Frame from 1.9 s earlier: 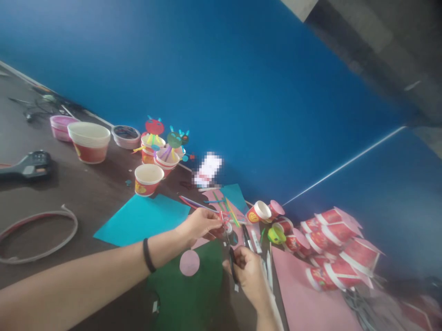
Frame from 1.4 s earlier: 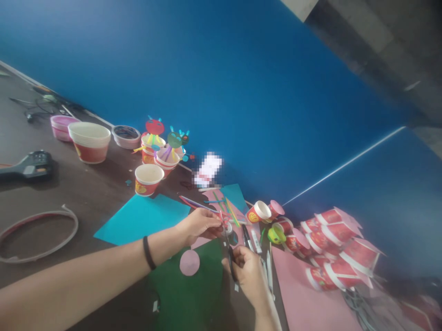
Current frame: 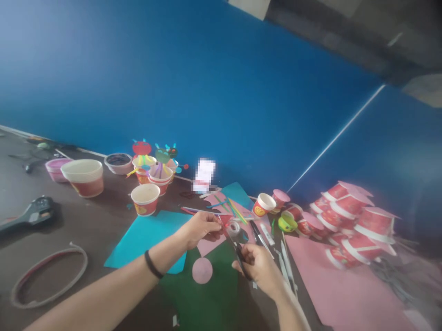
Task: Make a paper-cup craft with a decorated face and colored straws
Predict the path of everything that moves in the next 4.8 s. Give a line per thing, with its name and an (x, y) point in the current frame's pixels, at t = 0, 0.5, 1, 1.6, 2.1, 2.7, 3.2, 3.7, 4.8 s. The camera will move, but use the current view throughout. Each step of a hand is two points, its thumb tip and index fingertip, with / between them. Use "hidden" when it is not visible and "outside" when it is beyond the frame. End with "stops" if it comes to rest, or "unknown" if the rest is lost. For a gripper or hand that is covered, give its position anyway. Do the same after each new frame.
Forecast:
black-handled scissors: (236, 246) (236, 248) (239, 249) (238, 252) (247, 239) (224, 244) stops
left hand: (223, 228)/(221, 229) (221, 230)/(217, 230) (217, 230)/(215, 230) (215, 233)/(214, 233) (219, 223)/(217, 223) (219, 217)/(220, 220) stops
right hand: (233, 264)/(244, 264) (234, 263)/(245, 265) (242, 267)/(252, 266) (241, 268)/(250, 268) (242, 251)/(249, 255) (220, 253)/(225, 255) (222, 255)/(227, 255) (222, 252)/(228, 256) (223, 254)/(231, 259)

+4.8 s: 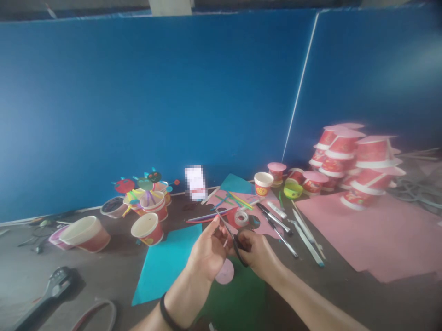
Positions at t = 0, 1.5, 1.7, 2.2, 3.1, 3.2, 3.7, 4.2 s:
black-handled scissors: (233, 238) (236, 240) (236, 240) (236, 241) (245, 241) stops
right hand: (235, 250)/(244, 252) (231, 250)/(241, 250) (231, 250)/(241, 250) (231, 250)/(241, 251) (240, 251)/(255, 248) (241, 251)/(256, 248) (245, 252)/(256, 249) (246, 251)/(259, 249)

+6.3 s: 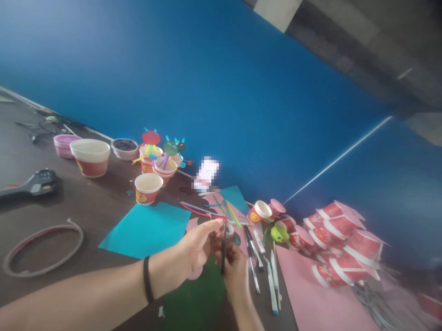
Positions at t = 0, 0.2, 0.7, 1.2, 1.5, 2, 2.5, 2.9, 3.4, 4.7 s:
black-handled scissors: (224, 245) (226, 246) (225, 246) (227, 246) (229, 248) (226, 249) (220, 252) (219, 252) (218, 253) (226, 249)
small pinkish-red paper piece: (224, 221) (223, 222) (222, 222) (223, 221) (221, 224) (205, 226) stops
left hand: (223, 221)/(221, 228) (224, 221)/(221, 225) (223, 222)/(221, 223) (224, 221)/(221, 224) (224, 223)/(221, 227) (201, 226)/(206, 230) (198, 228)/(200, 233) (199, 227)/(200, 232) (199, 228)/(200, 232) (203, 226)/(204, 227)
right hand: (216, 250)/(217, 251) (218, 252)/(221, 258) (217, 253)/(226, 261) (219, 250)/(225, 260) (222, 254)/(227, 257) (223, 262)/(230, 261) (219, 265)/(228, 266) (220, 265)/(230, 266) (216, 268)/(227, 269) (221, 261)/(232, 265)

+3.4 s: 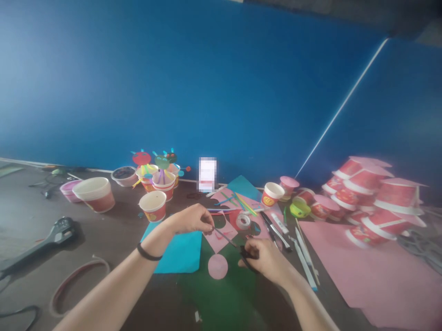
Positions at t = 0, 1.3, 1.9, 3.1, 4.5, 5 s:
black-handled scissors: (239, 247) (245, 242) (243, 239) (244, 234) (247, 242) (247, 242)
small pinkish-red paper piece: (213, 227) (213, 226) (220, 213) (224, 217) (212, 257) (210, 254)
left hand: (211, 230)/(213, 233) (214, 227)/(215, 228) (216, 211)/(217, 209) (224, 214)/(224, 216) (212, 254)/(214, 260) (209, 251)/(213, 256)
right hand: (240, 263)/(251, 260) (242, 254)/(254, 256) (252, 254)/(255, 246) (252, 240)/(252, 235) (234, 262)/(228, 254) (231, 261)/(223, 260)

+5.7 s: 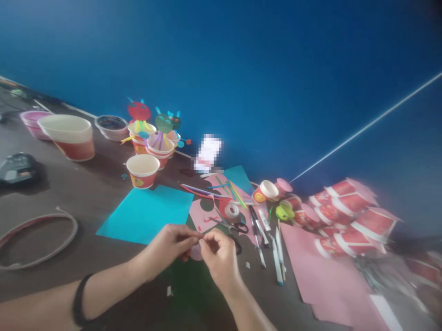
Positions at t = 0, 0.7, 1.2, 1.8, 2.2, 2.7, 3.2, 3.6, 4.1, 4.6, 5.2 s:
small pinkish-red paper piece: (200, 238) (194, 223) (183, 211) (182, 216) (182, 216) (182, 222) (176, 216) (180, 216) (184, 223) (171, 206) (171, 206)
white glue tube: (264, 219) (264, 219) (269, 213) (181, 253) (182, 260) (181, 272) (182, 262) (177, 271) (173, 279) (180, 254) (172, 250)
left hand: (202, 238)/(205, 240) (196, 224)/(194, 230) (183, 209)/(184, 216) (184, 214)/(182, 221) (184, 214)/(183, 222) (186, 221)/(185, 227) (179, 213)/(177, 219) (182, 214)/(181, 222) (189, 224)/(185, 231) (173, 206)/(167, 213) (174, 207)/(167, 211)
right hand: (203, 240)/(202, 249) (260, 218)/(259, 217) (262, 216)/(261, 215) (169, 256)/(172, 236) (168, 266)/(169, 243) (167, 279)/(164, 260) (165, 267)/(169, 250) (162, 278)/(160, 257) (167, 282)/(154, 272) (169, 256)/(171, 248) (169, 265)/(155, 258)

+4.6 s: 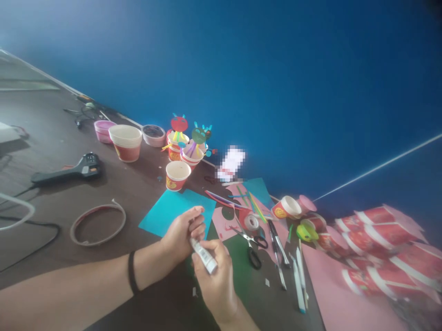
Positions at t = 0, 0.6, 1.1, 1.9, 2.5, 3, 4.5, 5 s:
small pinkish-red paper piece: (202, 209) (202, 209) (202, 206) (203, 207) (214, 219) (217, 226) (217, 229) (218, 230)
white glue tube: (204, 256) (196, 252) (209, 252) (206, 257) (203, 275) hidden (234, 248) (236, 248)
left hand: (204, 209)/(199, 215) (204, 210)/(198, 213) (204, 207)/(200, 212) (205, 208)/(201, 213) (216, 217)/(213, 222) (220, 225)/(215, 230) (222, 226)/(219, 232) (219, 229)/(223, 234)
right hand: (199, 255)/(201, 248) (199, 263)/(188, 255) (202, 251)/(203, 247) (200, 256)/(202, 248) (202, 250)/(190, 268) (202, 250)/(196, 272) (229, 251)/(228, 238) (231, 249)/(229, 237)

